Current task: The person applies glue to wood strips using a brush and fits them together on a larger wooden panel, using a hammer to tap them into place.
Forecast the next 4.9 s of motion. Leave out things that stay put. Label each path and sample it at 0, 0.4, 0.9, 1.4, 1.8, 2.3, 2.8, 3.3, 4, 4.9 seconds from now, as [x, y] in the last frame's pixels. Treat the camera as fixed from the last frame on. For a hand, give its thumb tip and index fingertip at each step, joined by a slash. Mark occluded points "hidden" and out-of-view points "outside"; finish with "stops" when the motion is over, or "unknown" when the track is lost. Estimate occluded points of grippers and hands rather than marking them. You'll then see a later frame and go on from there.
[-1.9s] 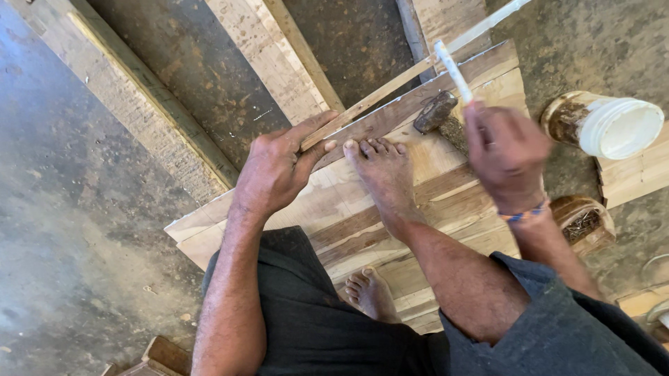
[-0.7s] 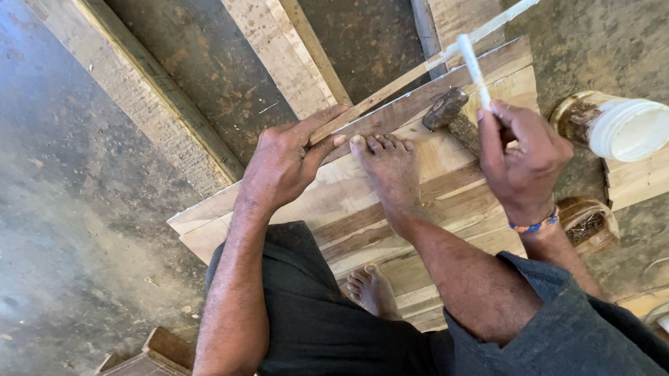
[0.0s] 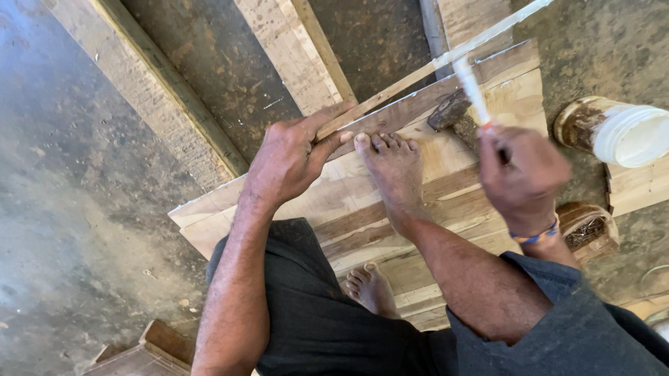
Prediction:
long thin wood strip: [434, 66] [432, 65] [435, 66] [440, 61] [435, 54] [437, 56] [437, 53] [454, 55] [448, 60] [447, 65]
white glue brush: [475, 94] [463, 99] [465, 90] [612, 85] outside [664, 136] outside outside [488, 77] [459, 89]
left hand: [350, 136]/[349, 101] [349, 131]/[339, 109] [350, 135]/[350, 101] [352, 126]/[349, 98] [364, 116]/[361, 108] [363, 113]/[357, 102] [365, 112]/[356, 95] [360, 122]/[365, 88] [360, 125]/[366, 87] [369, 128]/[367, 96]
right hand: [482, 128]/[492, 131] [480, 130]/[478, 129] [476, 133]/[483, 127] [370, 147]/[368, 135] [372, 152]/[365, 134] [375, 157]/[365, 137] [376, 155]/[367, 135] [362, 152]/[366, 141] [396, 131]/[393, 112] [468, 134]/[479, 129]

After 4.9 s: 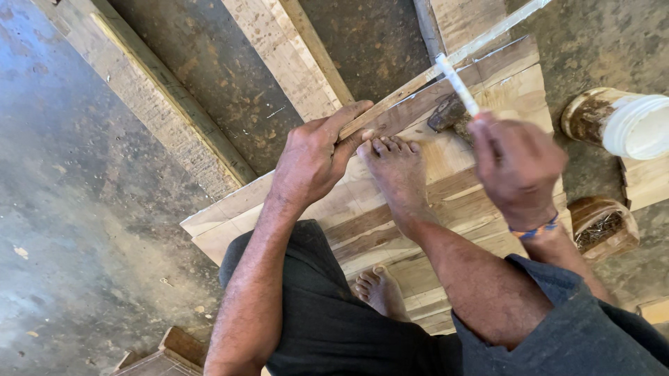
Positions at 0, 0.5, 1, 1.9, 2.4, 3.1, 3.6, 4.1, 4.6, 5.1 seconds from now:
long thin wood strip: [443, 67] [447, 62] [440, 61] [446, 61] [442, 61] [461, 58] [447, 64] [443, 67] [446, 61] [456, 62]
white glue brush: [460, 89] [461, 111] outside [656, 149] [658, 145] outside [463, 94] [448, 103] outside outside
right hand: [472, 133]/[483, 128] [499, 145]/[504, 140] outside outside [668, 148]/outside outside [490, 111]/[492, 106] [466, 140]/[471, 130] outside outside

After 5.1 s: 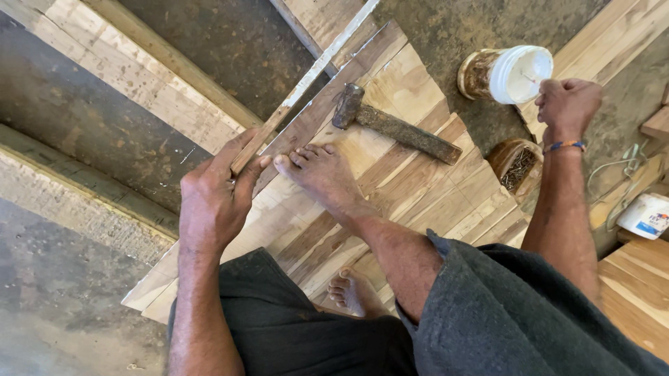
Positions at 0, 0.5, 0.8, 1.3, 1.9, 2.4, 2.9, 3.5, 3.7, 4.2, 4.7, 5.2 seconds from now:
long thin wood strip: [310, 75] [307, 76] [308, 76] [307, 75] [310, 74] [305, 79] [302, 78] [299, 79] stops
white glue brush: [536, 80] [524, 69] [515, 78] [541, 85] [517, 66] [328, 101] [325, 131] [319, 127] [303, 149] [319, 128] [302, 163] [342, 86]
left hand: [266, 157]/[250, 128] [263, 159]/[248, 131] [263, 159]/[248, 129] [261, 158]/[245, 127] [256, 170]/[239, 136] [258, 168]/[242, 134] [259, 166]/[243, 135] stops
right hand: [543, 82]/[541, 90] [532, 68]/[527, 75] [514, 73]/[516, 76] [565, 92]/[559, 99] [524, 77]/[515, 89] [364, 93]/[358, 98] [358, 139]/[355, 130] [353, 149]/[351, 137] [337, 162]/[339, 152] [341, 159]/[345, 152] [339, 181]/[338, 171] [366, 123]/[370, 111]

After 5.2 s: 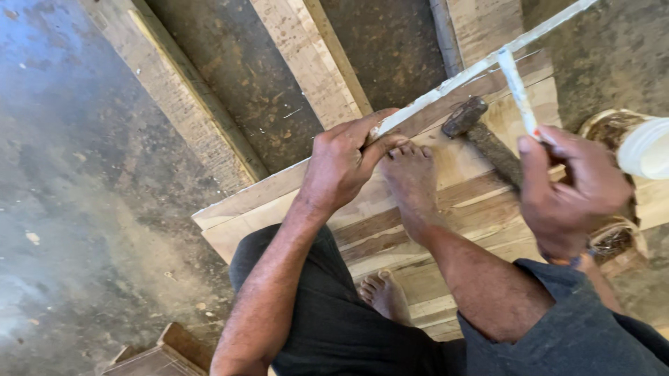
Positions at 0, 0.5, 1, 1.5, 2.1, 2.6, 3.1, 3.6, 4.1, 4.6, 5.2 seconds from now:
long thin wood strip: [479, 68] [479, 65] [473, 68] [466, 66] [462, 67] [456, 68] [459, 68] stops
white glue brush: [518, 92] [525, 83] [513, 73] [516, 66] [511, 72] [512, 63] [526, 68] [524, 56] [527, 54] [534, 42] [531, 64]
left hand: [400, 140]/[393, 106] [399, 138]/[390, 109] [400, 137]/[390, 110] [396, 134]/[384, 110] [393, 133]/[378, 118] [385, 129]/[376, 110] [385, 129]/[376, 109] [384, 127]/[374, 109] [382, 128]/[376, 104] [380, 128]/[372, 108] [373, 128]/[372, 102]
right hand: [527, 137]/[536, 127] [535, 135]/[537, 125] [527, 110]/[521, 110] [529, 105]/[521, 108] [510, 124]/[517, 121] [526, 100]/[505, 109] [538, 103]/[532, 109] [522, 105]/[530, 109] [533, 93]/[518, 102] [528, 87]/[535, 88] [538, 97]/[516, 104]

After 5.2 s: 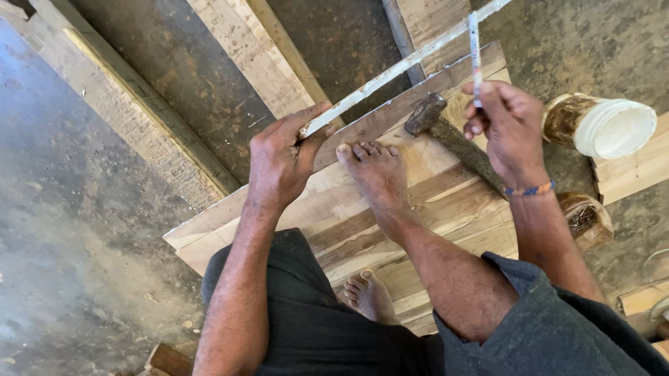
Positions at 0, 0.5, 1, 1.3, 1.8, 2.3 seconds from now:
white glue brush: [476, 56] [473, 35] outside outside outside [658, 135]
left hand: [328, 130]/[325, 105] [327, 129]/[324, 104] [324, 123]/[319, 97] [305, 117]/[318, 92] [296, 119]/[319, 85] [306, 119]/[318, 85]
right hand: [485, 88]/[467, 96] [483, 73]/[467, 83] [386, 133]/[382, 126] [366, 169]/[353, 153] [364, 164]/[351, 147] [363, 167]/[347, 150]

